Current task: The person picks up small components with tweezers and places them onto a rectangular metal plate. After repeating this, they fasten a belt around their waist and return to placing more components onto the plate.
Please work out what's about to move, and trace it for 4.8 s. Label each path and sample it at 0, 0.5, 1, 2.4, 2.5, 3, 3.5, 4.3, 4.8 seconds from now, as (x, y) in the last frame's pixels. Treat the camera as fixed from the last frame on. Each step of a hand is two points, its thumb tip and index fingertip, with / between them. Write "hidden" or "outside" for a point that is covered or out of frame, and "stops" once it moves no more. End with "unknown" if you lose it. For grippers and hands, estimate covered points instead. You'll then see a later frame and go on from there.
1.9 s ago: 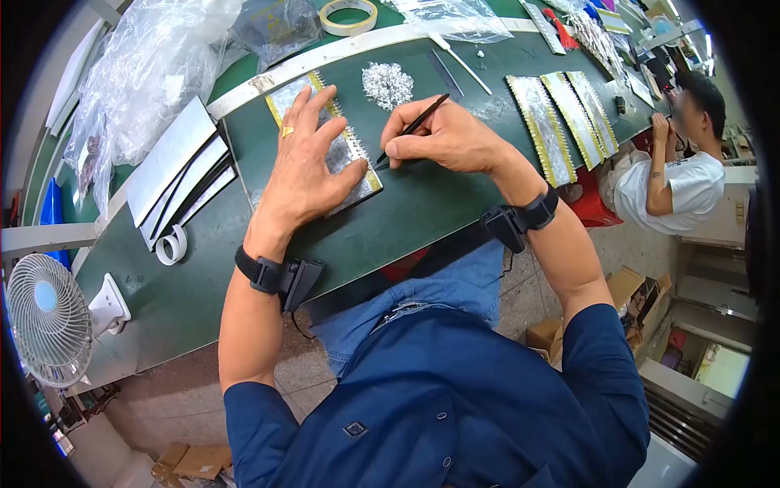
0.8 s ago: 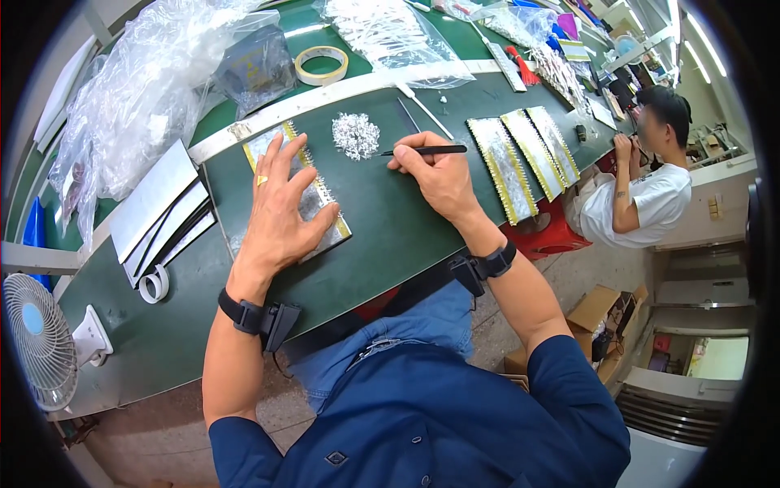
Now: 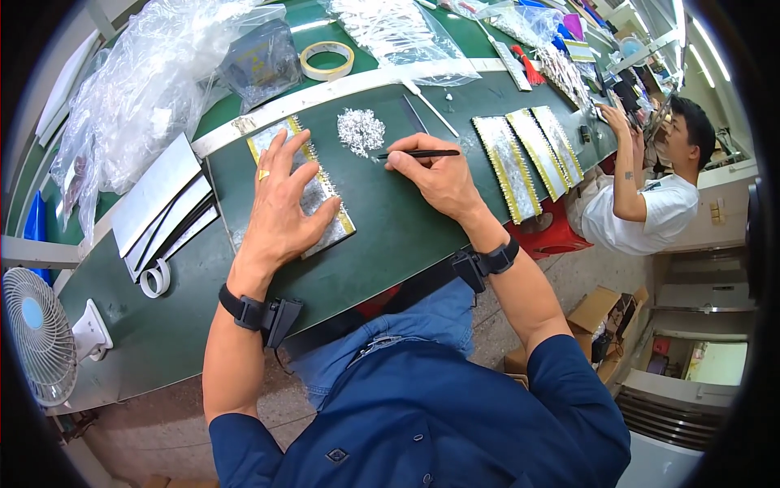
black tweezers: (419, 154) (435, 153) (427, 158) (395, 244) (396, 244) (403, 238) (432, 163) (399, 180) (410, 178)
small white component: hidden hidden hidden hidden hidden hidden (384, 161) (335, 181) (345, 179)
right hand: (393, 155)/(391, 151) (406, 152)/(405, 151) (399, 159)/(398, 157) (392, 247)/(367, 231) (390, 246)/(366, 231) (383, 235)/(372, 221) (406, 160)/(405, 158) (384, 175)/(371, 171) unknown

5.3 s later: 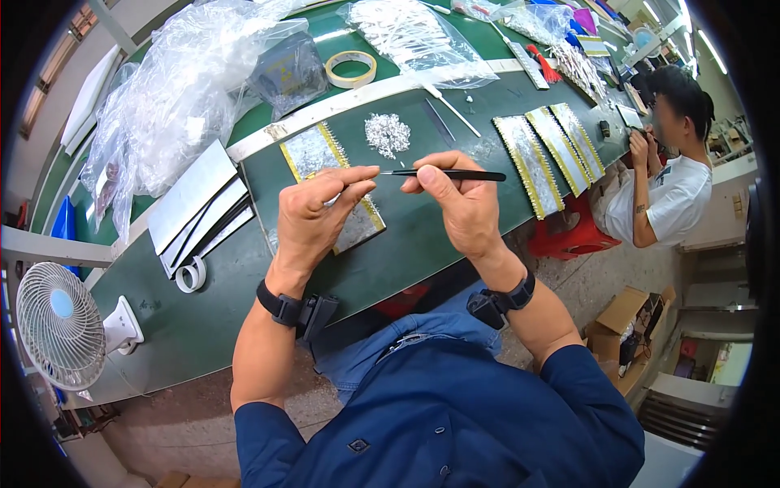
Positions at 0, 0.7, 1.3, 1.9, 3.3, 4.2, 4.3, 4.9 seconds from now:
black tweezers: (445, 173) (431, 215) (424, 233) (454, 168) (439, 193) (414, 176) (410, 180) (407, 182)
small white component: (378, 173) (377, 185) (381, 192) (393, 184) (383, 197) (384, 211) (382, 214) hidden
left hand: (369, 189)/(371, 173) (373, 193)/(348, 204) (374, 198)/(359, 203) (376, 202)/(360, 206) (373, 198)/(349, 208) (357, 208)/(353, 180) (358, 212)/(352, 181) (359, 214)/(351, 185)
right hand: (425, 172)/(417, 165) (404, 214)/(399, 200) (407, 229)/(397, 216) (423, 181)/(417, 175) (408, 201)/(404, 189) (397, 197)/(395, 196) (394, 200)/(392, 197) (391, 204)/(391, 201)

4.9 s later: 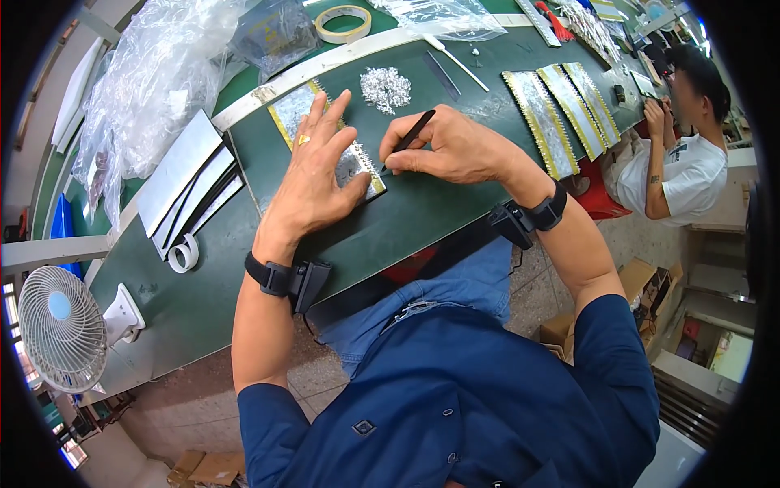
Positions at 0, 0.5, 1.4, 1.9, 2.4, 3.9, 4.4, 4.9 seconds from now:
black tweezers: (408, 139) (429, 131) (461, 118) (459, 109) (426, 130) (430, 124) (413, 141) (408, 142)
small white component: (403, 120) (403, 120) (403, 120) (403, 120) (366, 137) (381, 160) (384, 181) hidden
left hand: (358, 176)/(348, 145) (364, 175)/(350, 143) (367, 163)/(347, 139) (359, 150)/(341, 136) (372, 152)/(353, 145) (353, 151)/(354, 134) (362, 165)/(354, 133) (365, 172)/(355, 138)

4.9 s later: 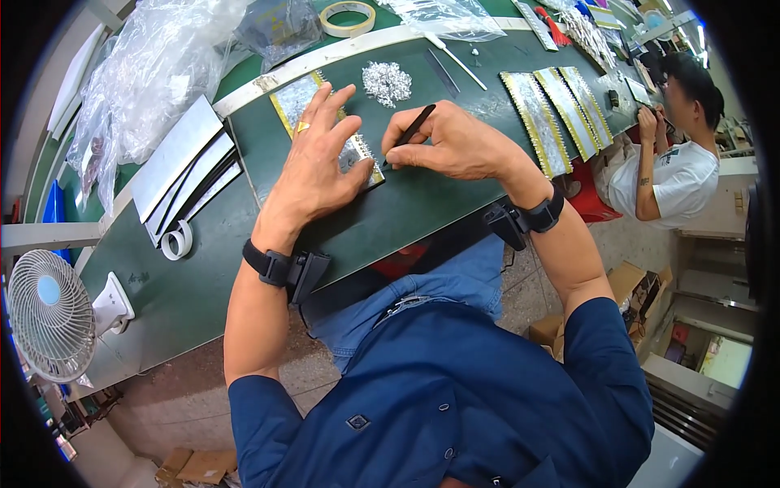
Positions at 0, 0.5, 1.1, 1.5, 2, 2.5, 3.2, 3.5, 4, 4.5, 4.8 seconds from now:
black tweezers: (408, 134) (406, 134) (459, 111) (444, 96) (455, 96) (455, 95) (449, 99) (445, 102) (433, 192) (428, 199) (428, 200)
small white component: hidden hidden hidden hidden hidden (396, 111) (396, 111) (397, 112) (383, 163) (380, 174) (378, 176)
left hand: (363, 163)/(355, 129) (366, 165)/(357, 131) (364, 158)/(349, 136) (349, 137)/(335, 130) (346, 136)/(333, 130) (349, 134)/(335, 128) (346, 131)/(334, 124) (344, 132)/(332, 123) (344, 156)/(324, 141) (353, 172)/(331, 150) (361, 171)/(340, 150)
right hand: (392, 157)/(396, 156) (393, 156)/(392, 152) (430, 119)/(430, 116) (415, 101)/(417, 100) (425, 97)/(424, 96) (424, 98)/(425, 98) (420, 103)/(421, 103) (417, 110)/(417, 106) (423, 192)/(407, 177) (421, 204)/(403, 186) (422, 204)/(403, 188)

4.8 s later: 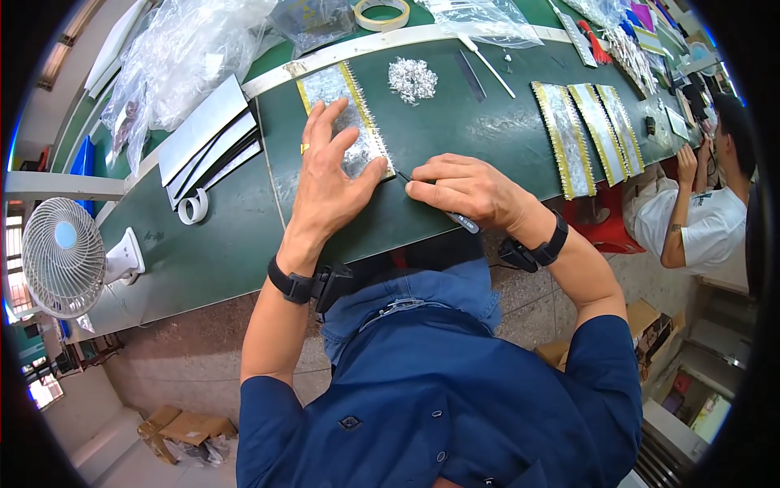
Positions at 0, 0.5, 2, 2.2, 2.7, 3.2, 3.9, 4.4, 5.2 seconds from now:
black tweezers: (439, 203) (435, 203) (466, 105) (456, 150) (442, 207) (440, 206) (437, 206) (448, 197) (450, 186)
small white component: hidden hidden (418, 108) (408, 136) (395, 174) (392, 174) (392, 175) hidden hidden
left hand: (377, 165)/(359, 141) (380, 166)/(363, 145) (368, 153)/(351, 142) (368, 151)/(350, 140) (374, 162)/(361, 140) (377, 165)/(365, 142) stops
right hand: (432, 205)/(414, 187) (430, 205)/(412, 187) (439, 111)/(436, 105) (435, 147)/(432, 132) (437, 212)/(415, 193) (436, 213)/(413, 191) (435, 210)/(413, 192) (430, 200)/(419, 185) (427, 183)/(423, 172)

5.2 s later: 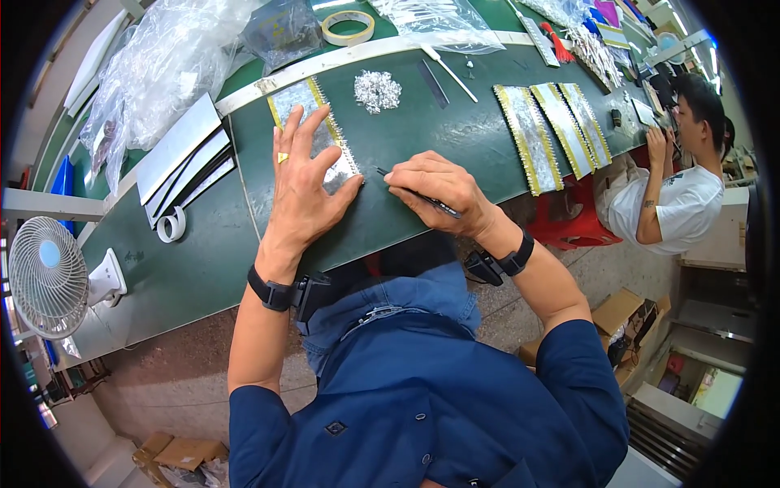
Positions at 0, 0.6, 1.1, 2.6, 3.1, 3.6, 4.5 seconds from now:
black tweezers: (419, 194) (433, 170) (431, 165) (409, 117) (331, 102) (381, 67) (395, 62)
rectangular metal plate with yellow edges: (316, 138) (318, 147) (308, 146) (342, 179) (333, 210) (307, 199) (283, 158)
left hand: (352, 180)/(337, 164) (320, 106)/(277, 112) (318, 97)/(290, 88) (337, 275)/(318, 270) (322, 295)/(314, 298) (337, 270)/(321, 271) (335, 210)/(308, 209)
right hand: (397, 193)/(392, 181) (412, 167)/(413, 156) (411, 160)/(411, 147) (385, 112)/(386, 105) (315, 109)/(315, 105) (362, 70)/(362, 75) (376, 59)/(372, 64)

